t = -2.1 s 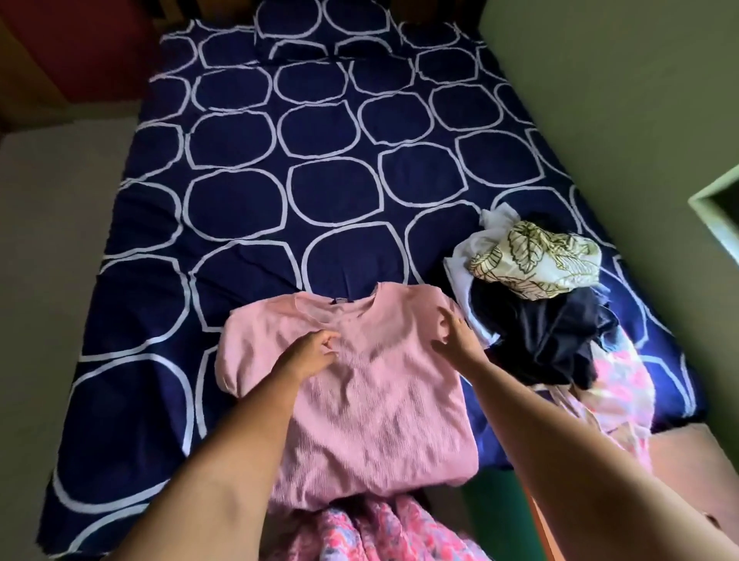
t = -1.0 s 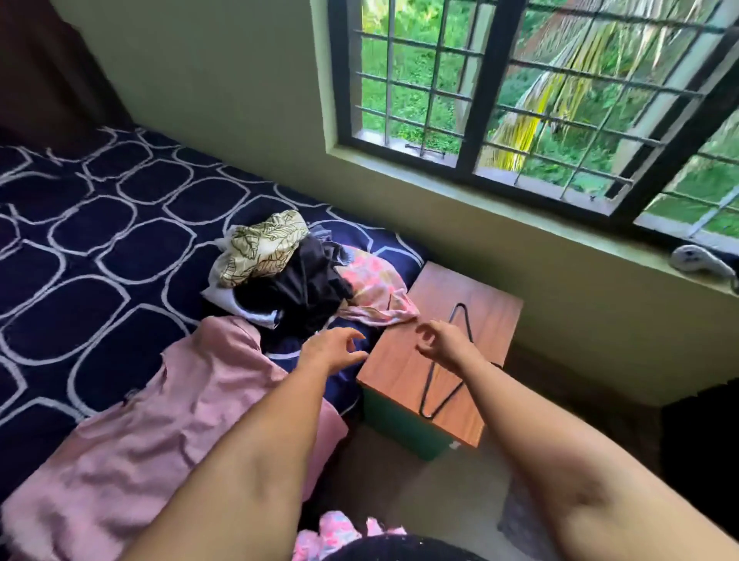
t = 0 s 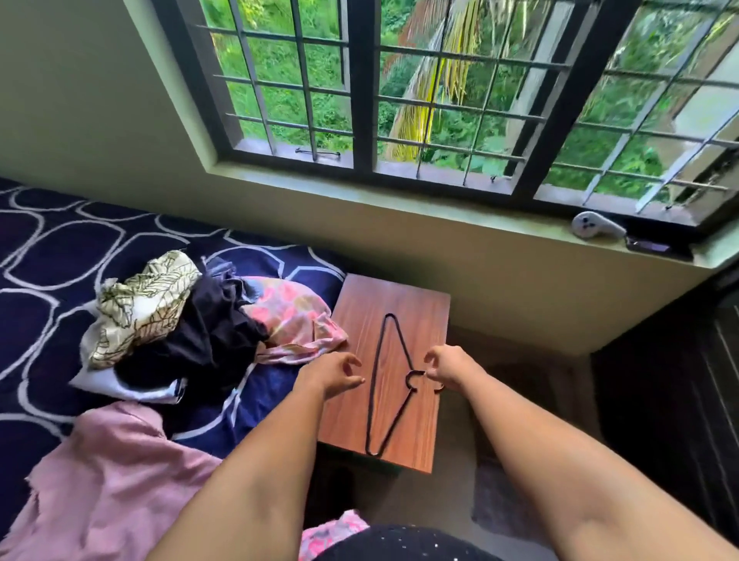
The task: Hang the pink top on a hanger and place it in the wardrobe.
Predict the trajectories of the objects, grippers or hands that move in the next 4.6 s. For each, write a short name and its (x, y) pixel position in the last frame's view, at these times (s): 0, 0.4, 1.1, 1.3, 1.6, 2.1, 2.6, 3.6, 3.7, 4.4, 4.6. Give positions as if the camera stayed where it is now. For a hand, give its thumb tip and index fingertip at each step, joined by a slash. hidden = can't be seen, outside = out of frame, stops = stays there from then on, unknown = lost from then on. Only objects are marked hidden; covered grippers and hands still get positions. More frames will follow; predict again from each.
black clothes hanger: (390, 384) (390, 384) (393, 379) (388, 381) (396, 361) (408, 288) (386, 233) outside outside outside outside
left hand: (364, 380)/(359, 367) (357, 356)/(356, 346) (356, 372)/(357, 365) (348, 377)/(348, 371) (343, 367)/(344, 361) (333, 326)/(328, 322) (302, 295)/(293, 277) outside outside outside outside
right hand: (427, 371)/(425, 361) (415, 358)/(417, 354) (409, 389)/(419, 395) (411, 392)/(418, 394) (425, 366)/(425, 366) (433, 273)/(430, 271) (405, 207)/(396, 203) outside outside outside outside

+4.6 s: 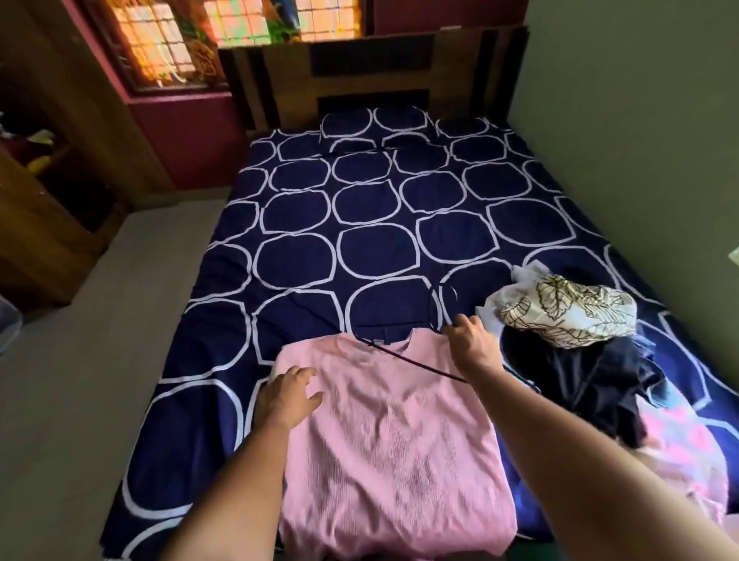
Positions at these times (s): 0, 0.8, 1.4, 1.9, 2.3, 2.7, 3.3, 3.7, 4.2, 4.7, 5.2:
pink top: (393, 442) (393, 442) (387, 443) (375, 430) (360, 431) (318, 420) (326, 423) (387, 437) (486, 495) outside outside
black clothes hanger: (430, 347) (407, 348) (387, 350) (358, 343) (338, 337) (310, 329) (276, 305) (340, 312) (449, 346) (298, 452) outside
left hand: (324, 389)/(318, 367) (331, 343)/(334, 328) (342, 338)/(343, 338) (342, 324)/(342, 323) (329, 319)/(327, 320) (301, 288)/(296, 304) (262, 279)/(266, 276) (331, 279)/(335, 273) (452, 310)/(433, 287) (251, 420)/(262, 398) outside
right hand: (453, 333)/(446, 330) (420, 337)/(411, 334) (401, 336)/(391, 334) (368, 328)/(359, 326) (353, 316)/(342, 315) (336, 340)/(350, 336) (424, 310)/(429, 310) (445, 281)/(451, 287) (460, 279)/(473, 288) (441, 331)/(408, 310) (159, 382)/(101, 357)

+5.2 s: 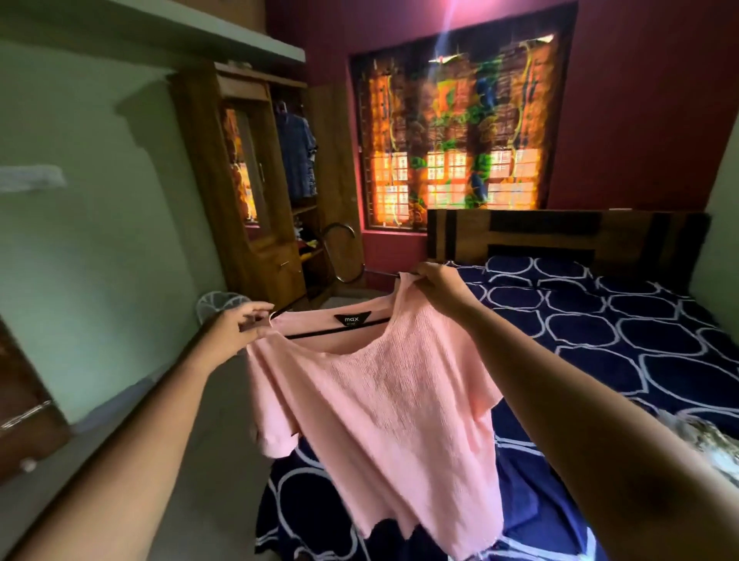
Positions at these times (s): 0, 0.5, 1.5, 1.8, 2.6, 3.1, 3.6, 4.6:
pink top: (387, 411) (213, 411) (123, 420) (183, 402) (265, 391) (277, 385) (296, 380) (305, 373)
black clothes hanger: (344, 301) (194, 290) (90, 288) (163, 276) (251, 268) (278, 276) (294, 265) (290, 258)
left hand: (267, 334)/(269, 315) (87, 306)/(94, 298) outside (66, 291)/(70, 286) (171, 273)/(174, 266) (198, 269)/(204, 261) (216, 260)/(221, 251) (217, 266)/(217, 256)
right hand: (423, 285)/(410, 277) (275, 281)/(272, 277) (262, 295)/(261, 292) (281, 272)/(277, 258) (336, 271)/(333, 259) (370, 260)/(364, 261) (393, 283)/(388, 275) (426, 264)/(421, 257)

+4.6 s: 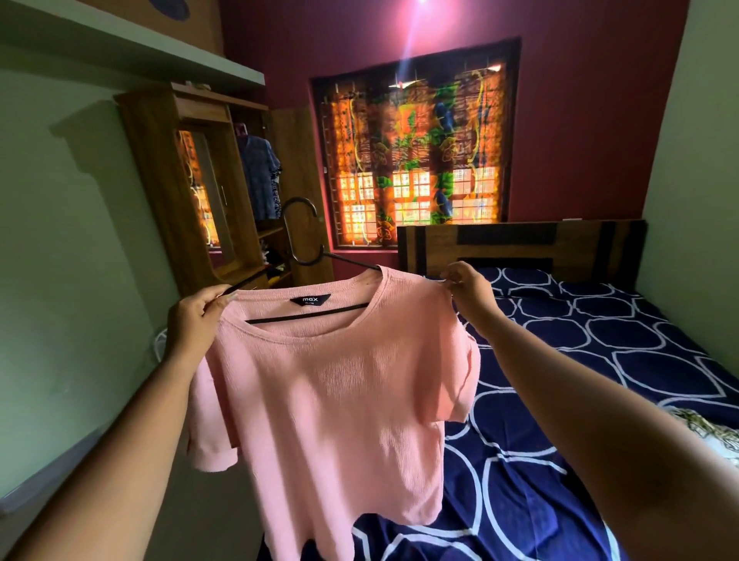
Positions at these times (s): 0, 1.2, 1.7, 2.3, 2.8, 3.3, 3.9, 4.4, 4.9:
pink top: (335, 411) (393, 410) (399, 409) (419, 401) (408, 398) (432, 394) (370, 363) (344, 392) (283, 418)
black clothes hanger: (308, 283) (383, 275) (396, 273) (400, 271) (420, 267) (393, 265) (387, 213) (332, 240) (260, 266)
left hand: (226, 297)/(224, 287) (265, 295)/(265, 286) (287, 307)/(286, 276) (328, 284)/(326, 270) (338, 269)/(337, 260) (338, 372)/(358, 317) (373, 423)/(395, 391) (383, 418)/(409, 393) (184, 400)/(183, 348)
right hand: (451, 281)/(444, 274) (471, 276)/(466, 272) (492, 269)/(483, 265) (496, 266)/(486, 261) (483, 273)/(479, 267) (472, 242)/(461, 231) (460, 217)/(453, 210) (406, 228)/(399, 226) (327, 252)/(322, 245)

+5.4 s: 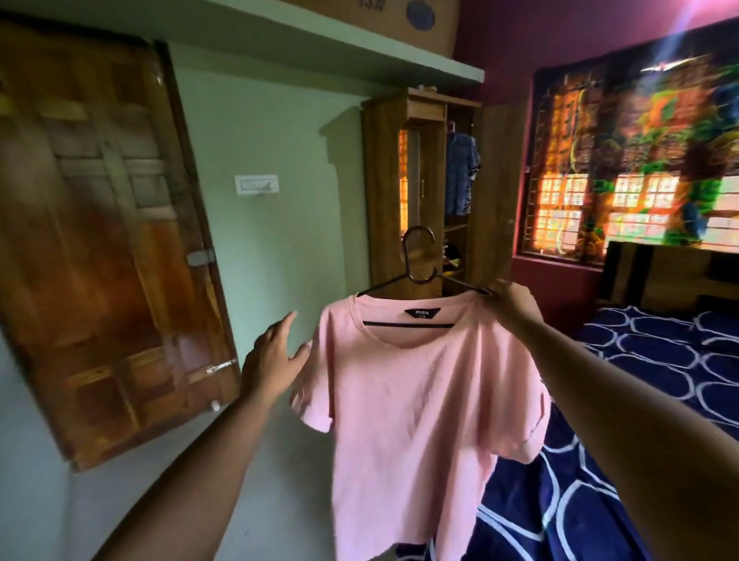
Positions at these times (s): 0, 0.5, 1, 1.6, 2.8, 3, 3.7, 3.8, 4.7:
pink top: (413, 422) (384, 410) (364, 353) (344, 315) (421, 289) (446, 281) (503, 271) (511, 265) (550, 241)
black clothes hanger: (418, 298) (368, 303) (355, 265) (342, 258) (430, 245) (454, 240) (516, 238) (524, 233) (554, 214)
left hand: (308, 345)/(291, 314) (291, 383)/(296, 369) (294, 320)/(297, 313) (293, 292)/(295, 289) (404, 261)/(407, 259) (430, 258)/(432, 258) (484, 248)/(487, 248) (491, 243)/(494, 242) (526, 227)/(529, 226)
right hand: (485, 296)/(479, 288) (424, 290)/(419, 290) (397, 254)/(397, 257) (374, 252)/(375, 253) (455, 241)/(454, 244) (479, 236)/(478, 238) (537, 234)/(536, 236) (545, 231)/(544, 232) (572, 210)/(573, 211)

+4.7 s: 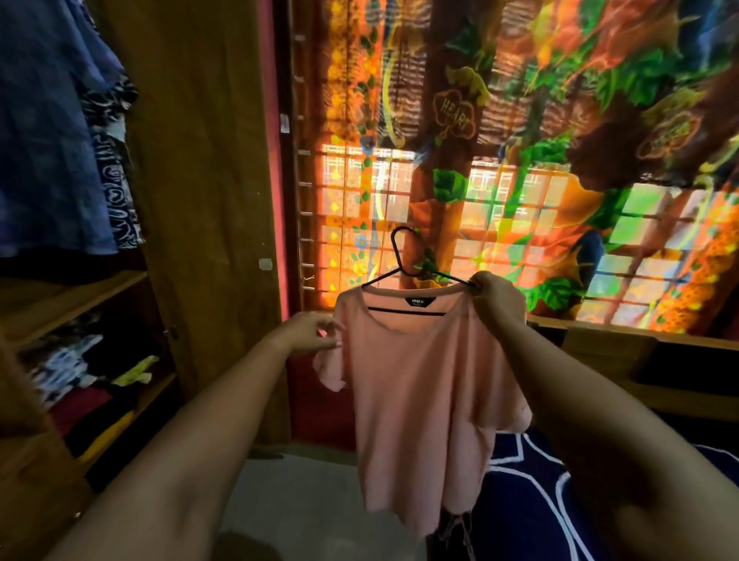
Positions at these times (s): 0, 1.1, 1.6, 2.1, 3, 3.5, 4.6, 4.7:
pink top: (421, 399) (242, 287) (181, 248) (87, 171) outside outside (21, 101) (21, 101)
black clothes hanger: (412, 289) (211, 211) (146, 170) (16, 62) outside outside outside outside
left hand: (336, 345)/(340, 330) (169, 237)/(172, 229) (50, 153)/(36, 146) outside outside outside outside outside
right hand: (471, 286)/(469, 284) (251, 205)/(244, 204) (185, 177)/(181, 171) (73, 45)/(58, 42) outside outside (6, 15)/outside (13, 37)/outside

